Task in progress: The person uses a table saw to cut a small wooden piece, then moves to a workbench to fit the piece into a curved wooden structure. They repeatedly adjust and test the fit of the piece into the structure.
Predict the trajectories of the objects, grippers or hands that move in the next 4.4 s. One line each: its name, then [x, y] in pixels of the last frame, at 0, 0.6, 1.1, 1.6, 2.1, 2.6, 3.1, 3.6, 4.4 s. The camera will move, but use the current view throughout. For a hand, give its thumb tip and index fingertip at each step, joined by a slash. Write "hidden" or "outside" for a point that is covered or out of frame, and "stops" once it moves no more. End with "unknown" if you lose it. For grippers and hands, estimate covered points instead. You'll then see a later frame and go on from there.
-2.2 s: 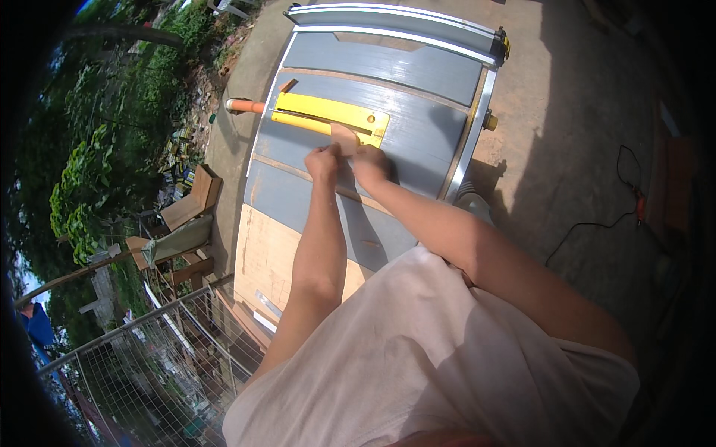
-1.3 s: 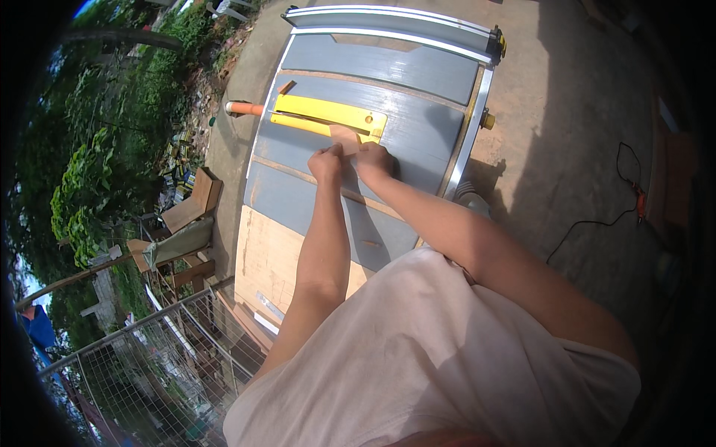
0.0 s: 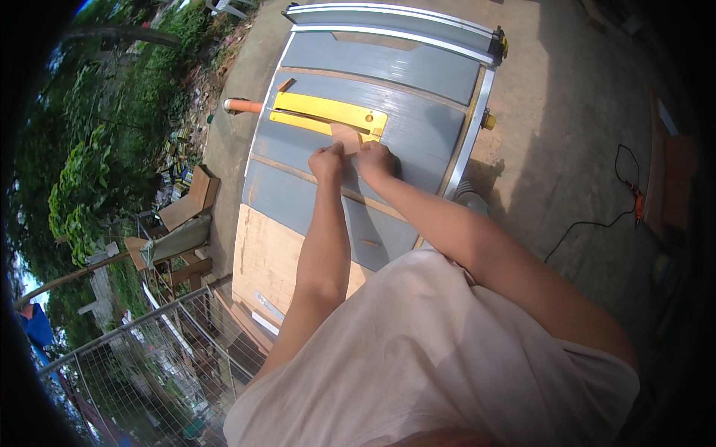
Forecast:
small rounded plywood piece: [347, 137] [342, 136] [347, 138] [341, 136] [337, 135] [336, 135] stops
right hand: [363, 150]/[363, 149] [359, 149]/[357, 148] [363, 150]/[362, 147] [354, 154]/[353, 147] [346, 158]/[348, 149] [340, 159]/[348, 146] [348, 165]/[349, 141] [344, 165]/[347, 139] [340, 164]/[346, 137]

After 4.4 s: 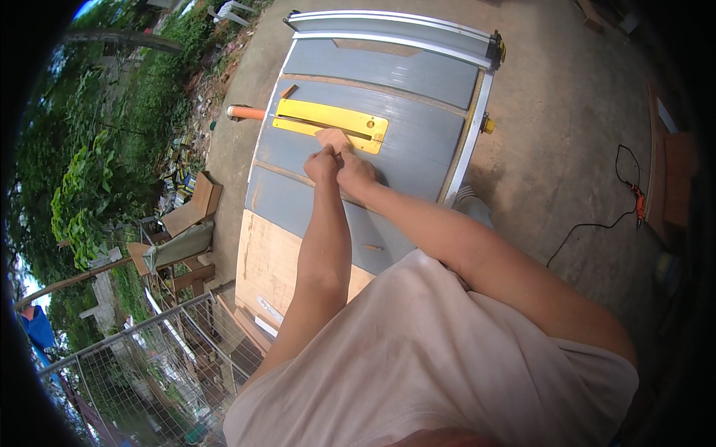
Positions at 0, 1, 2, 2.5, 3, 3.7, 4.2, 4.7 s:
small rounded plywood piece: [332, 139] [329, 139] [343, 164] [357, 156] [362, 158] [359, 154] stops
left hand: [327, 145]/[328, 152] [327, 145]/[324, 148] [332, 166]/[333, 158] [349, 161]/[345, 158] [352, 165]/[349, 161] [351, 161]/[347, 158] stops
right hand: [342, 170]/[347, 144] [341, 169]/[344, 145] [353, 201]/[350, 178] [374, 190]/[371, 168] [378, 200]/[373, 177] [375, 196]/[369, 173] stops

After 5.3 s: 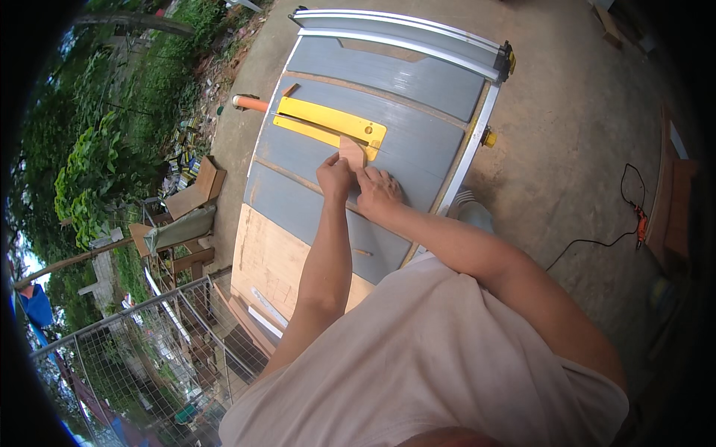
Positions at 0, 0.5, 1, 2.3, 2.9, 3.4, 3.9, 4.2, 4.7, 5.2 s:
small rounded plywood piece: [352, 153] [350, 150] [347, 149] [342, 145] [340, 144] [338, 145] [336, 142] stops
left hand: [344, 158]/[341, 155] [341, 156]/[338, 153] [338, 155]/[335, 152] [335, 151]/[331, 150] [335, 150]/[331, 149] [333, 149]/[329, 148] stops
right hand: [366, 193]/[360, 174] [364, 192]/[358, 173] [361, 188]/[356, 169] [356, 181]/[353, 165] [355, 184]/[348, 165] [348, 182]/[345, 163] [344, 176]/[343, 162] stops

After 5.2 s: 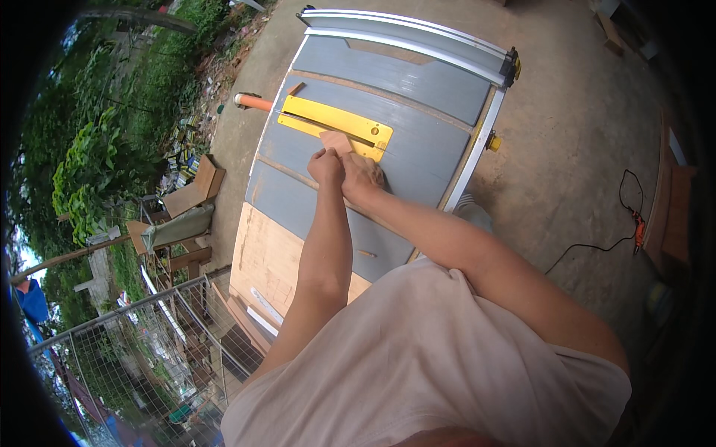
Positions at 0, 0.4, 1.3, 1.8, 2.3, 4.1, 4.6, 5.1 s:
small rounded plywood piece: [336, 142] [333, 142] [324, 162] [342, 180] [324, 211] hidden [628, 99] hidden
left hand: [332, 148]/[329, 148] [331, 148]/[329, 148] [319, 167]/[316, 164] [351, 195]/[326, 176] [330, 221]/[324, 216] [565, 155]/[551, 128] [632, 118]/[624, 94] unknown
right hand: [345, 174]/[345, 161] [341, 172]/[342, 161] [344, 195]/[346, 170] [366, 242]/[353, 223] [457, 239]/[448, 233] [565, 276]/[561, 278] [592, 288]/[588, 292] [646, 207]/[642, 208]

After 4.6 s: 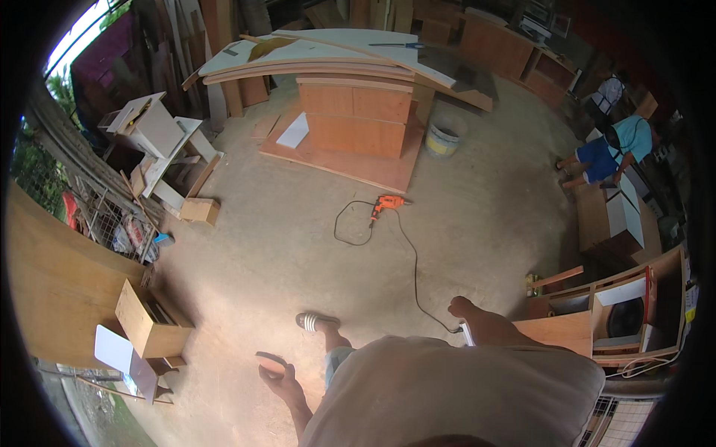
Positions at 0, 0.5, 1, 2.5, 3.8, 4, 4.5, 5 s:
small rounded plywood piece: [272, 363] [202, 214] [182, 169] [202, 84] [203, 82] [204, 80] [207, 75] [208, 73]
left hand: [290, 366]/[267, 360] [209, 224]/[195, 213] [188, 170]/[180, 171] [198, 89]/[204, 79] [206, 81]/[202, 77] [205, 80]/[203, 76] [204, 76]/[203, 71] [200, 73]/[204, 67]
right hand: [449, 308]/[452, 308] [363, 266]/[365, 266] [300, 159]/[304, 158] [213, 72]/[214, 71] [213, 81]/[208, 72] [212, 78]/[207, 71] [209, 72]/[204, 68] [208, 70]/[205, 66]

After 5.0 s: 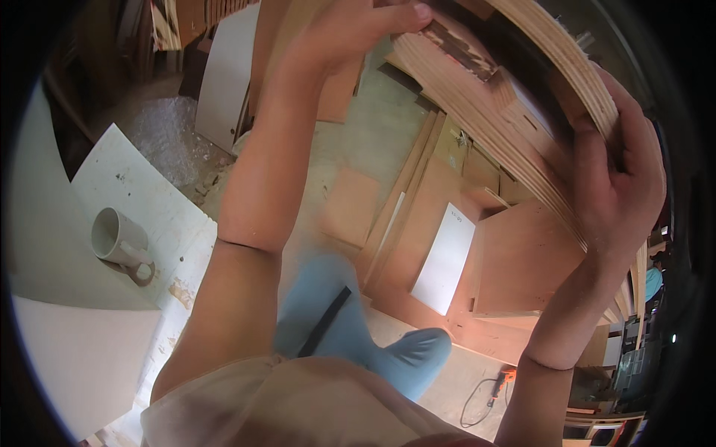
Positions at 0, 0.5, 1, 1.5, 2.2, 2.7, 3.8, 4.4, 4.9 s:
small rounded plywood piece: [456, 47] [462, 62] [466, 56] [473, 58] [456, 59] [453, 56] [465, 58] [465, 54] [467, 51]
left hand: [432, 10]/outside [444, 32]/outside [439, 31]/outside [442, 30]/outside [427, 29]/outside [423, 25]/outside [427, 23]/outside [432, 22]/outside [439, 20]/outside
right hand: [597, 123]/[595, 75] [595, 179]/[628, 144] [466, 182]/[530, 96] [479, 149]/[511, 79] [476, 153]/[518, 96] [470, 148]/[513, 75] [485, 143]/[510, 81] [482, 150]/[507, 78] [491, 152]/[520, 73]

